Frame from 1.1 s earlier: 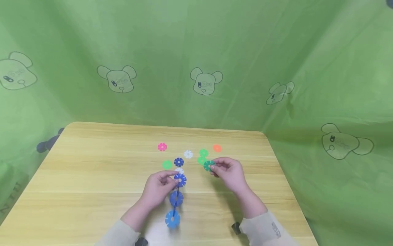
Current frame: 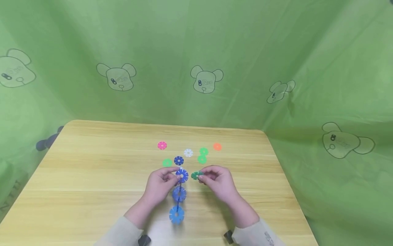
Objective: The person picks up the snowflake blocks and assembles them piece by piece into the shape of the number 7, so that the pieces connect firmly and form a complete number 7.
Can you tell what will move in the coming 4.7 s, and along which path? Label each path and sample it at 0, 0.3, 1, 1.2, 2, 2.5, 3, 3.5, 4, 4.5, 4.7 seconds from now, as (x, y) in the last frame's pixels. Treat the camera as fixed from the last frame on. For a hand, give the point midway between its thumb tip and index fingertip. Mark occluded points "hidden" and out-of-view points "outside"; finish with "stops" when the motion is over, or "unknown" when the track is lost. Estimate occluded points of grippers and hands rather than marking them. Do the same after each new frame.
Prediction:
blue snowflake block chain: (179, 195) (181, 193) (182, 189) (182, 189) (181, 192) (176, 193) (174, 195) (173, 196) (173, 196) stops
dark green snowflake block: (196, 176) (194, 174) (191, 171) (190, 172) (189, 174) (187, 174) (184, 176) (184, 178) stops
left hand: (190, 172) (192, 170) (193, 168) (193, 169) (199, 173) (194, 174) (191, 175) (191, 176) stops
right hand: (209, 174) (207, 173) (204, 172) (203, 173) (202, 174) (204, 173) (218, 164) (225, 155) (229, 146) stops

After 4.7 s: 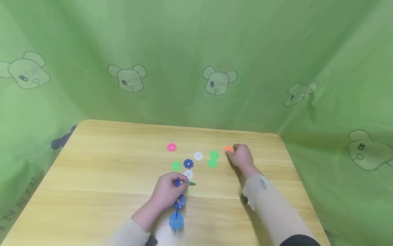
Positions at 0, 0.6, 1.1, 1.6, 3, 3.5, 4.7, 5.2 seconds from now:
orange snowflake block: (229, 150) (229, 149) (229, 149) (230, 151) (214, 164) (209, 171) (202, 179) (201, 179)
right hand: (240, 148) (238, 149) (238, 148) (239, 150) (225, 159) (219, 166) (212, 173) (212, 174)

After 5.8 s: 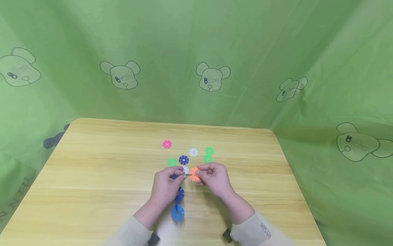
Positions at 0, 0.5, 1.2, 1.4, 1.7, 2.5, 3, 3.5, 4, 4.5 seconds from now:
right hand: (206, 170) (206, 171) (210, 167) (218, 161) (226, 153) (219, 157) stops

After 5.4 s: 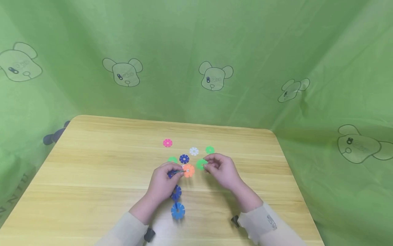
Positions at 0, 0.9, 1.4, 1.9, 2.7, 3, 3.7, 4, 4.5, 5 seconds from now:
blue snowflake block chain: (176, 193) (177, 194) (176, 195) (176, 197) (177, 199) (177, 200) (176, 200) (172, 200) stops
light green snowflake block: (201, 165) (199, 169) (198, 171) (200, 172) (200, 175) (200, 176) (198, 174) (196, 175) stops
left hand: (194, 171) (195, 172) (195, 173) (195, 175) (197, 176) (197, 177) (205, 174) (201, 174) stops
right hand: (214, 163) (211, 168) (210, 170) (212, 172) (212, 175) (212, 176) (210, 174) (213, 171) (223, 153) (224, 148)

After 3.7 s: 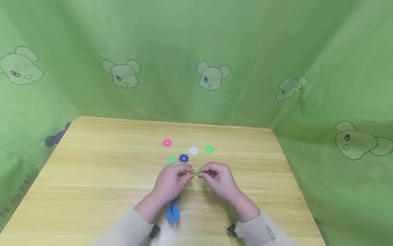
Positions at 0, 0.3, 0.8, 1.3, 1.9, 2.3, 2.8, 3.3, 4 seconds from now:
light green snowflake block: (209, 150) (209, 150) (209, 150) (209, 150) (209, 148) (210, 149) (211, 151) (208, 155) (205, 160)
right hand: (209, 173) (211, 169) (221, 152) (223, 147) (220, 147) (219, 148) (221, 150) (218, 152) (216, 158)

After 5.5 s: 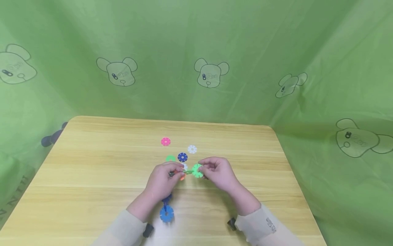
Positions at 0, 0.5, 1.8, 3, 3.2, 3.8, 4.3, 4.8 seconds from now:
blue snowflake block chain: (167, 198) (166, 199) (164, 203) (160, 203) stops
light green snowflake block: (198, 171) (198, 170) (196, 170) (191, 171) stops
right hand: (209, 166) (209, 165) (207, 166) (214, 144) (211, 143) (203, 147) (202, 149) (206, 150)

